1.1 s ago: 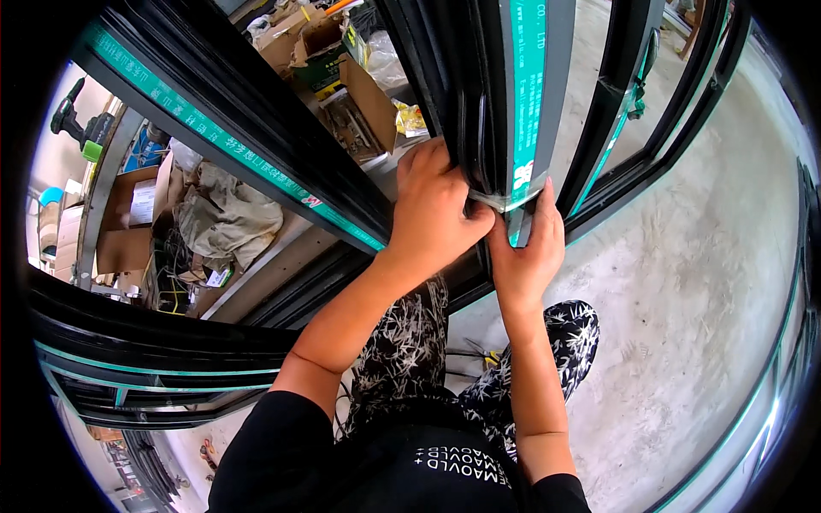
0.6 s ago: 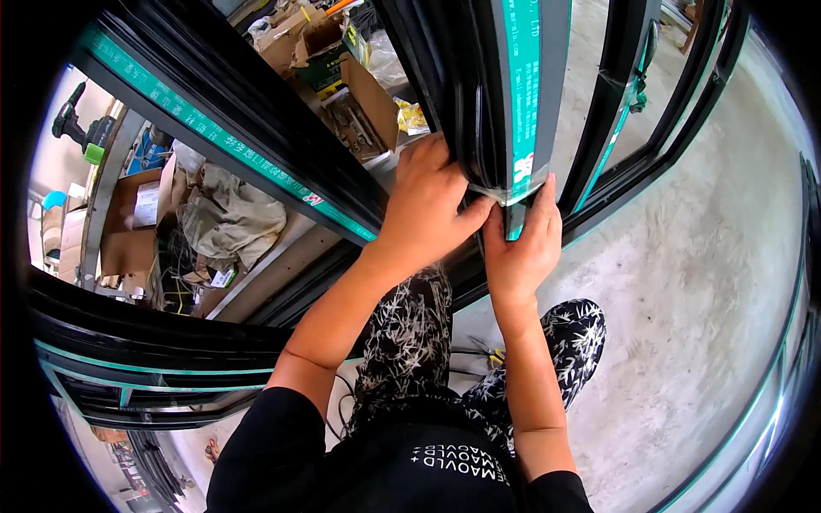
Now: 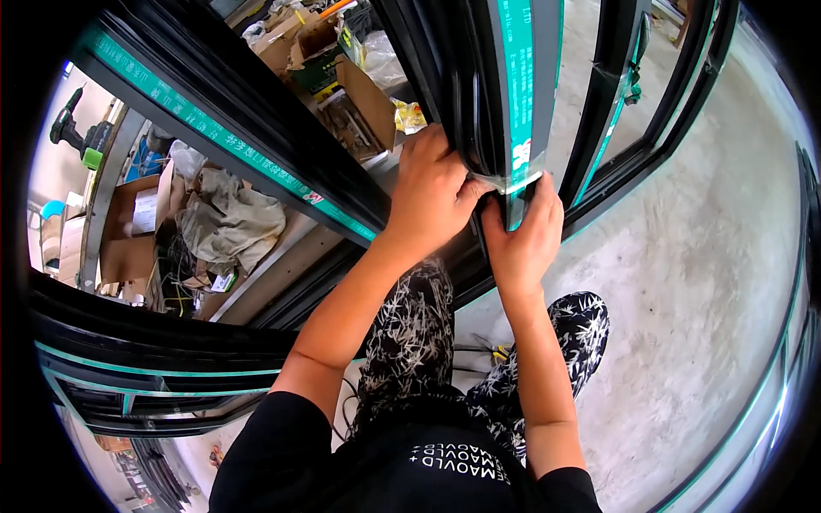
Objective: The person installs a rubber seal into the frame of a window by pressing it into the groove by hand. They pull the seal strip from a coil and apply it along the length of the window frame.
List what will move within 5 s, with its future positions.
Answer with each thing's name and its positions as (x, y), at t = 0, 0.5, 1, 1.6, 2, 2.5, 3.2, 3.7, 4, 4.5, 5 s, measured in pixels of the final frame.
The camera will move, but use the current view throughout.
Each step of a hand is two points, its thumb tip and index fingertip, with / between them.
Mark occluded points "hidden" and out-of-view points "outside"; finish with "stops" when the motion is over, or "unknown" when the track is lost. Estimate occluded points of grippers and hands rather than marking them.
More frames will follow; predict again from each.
black rubber seal strip: (477, 128) (485, 140) (478, 123) (480, 125) (485, 121) (481, 120) (480, 119) (480, 120) (482, 119) (485, 110) (479, 102)
left hand: (487, 185)/(481, 156) (471, 171)/(451, 147) (472, 156)/(452, 151) (474, 157)/(455, 153) (476, 155)/(461, 148) (478, 150)/(463, 145) (478, 148)/(465, 142) (477, 151)/(454, 151) (478, 150)/(459, 149) (454, 138)/(446, 113) (466, 125)/(441, 120)
right hand: (499, 204)/(547, 168) (501, 202)/(551, 169) (491, 178)/(555, 146) (490, 166)/(550, 141) (487, 163)/(552, 136) (493, 173)/(552, 136) (499, 185)/(556, 148) (492, 180)/(556, 144) (489, 179)/(552, 145) (483, 145)/(561, 107) (482, 138)/(556, 102)

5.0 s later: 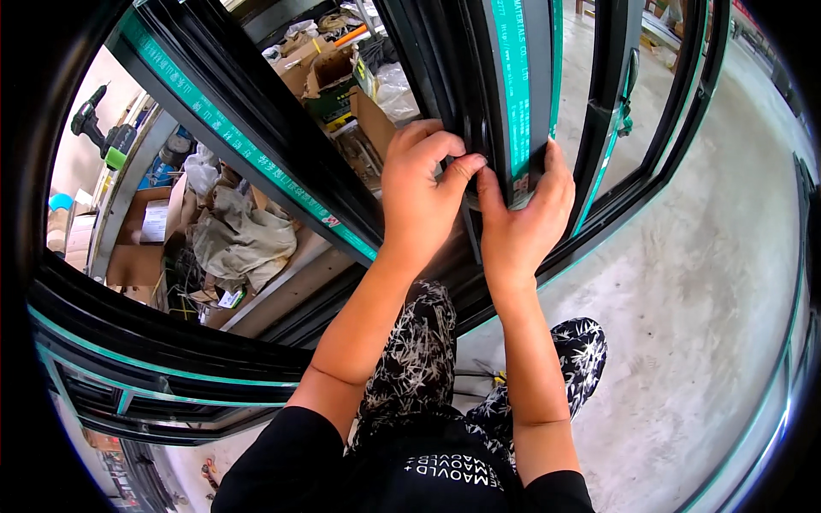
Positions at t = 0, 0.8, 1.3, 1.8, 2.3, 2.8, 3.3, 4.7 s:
left hand: (474, 158)/(452, 154) (478, 159)/(461, 157) (475, 156)/(459, 142) (476, 151)/(460, 142) (482, 142)/(458, 142) (482, 139)/(462, 140) (482, 139)/(464, 145) (485, 176)/(476, 166)
right hand: (488, 171)/(552, 138) (492, 171)/(556, 134) (496, 166)/(557, 135) (495, 162)/(556, 131) (496, 160)/(557, 129) (497, 152)/(558, 122) (495, 154)/(557, 126) (499, 147)/(565, 112)

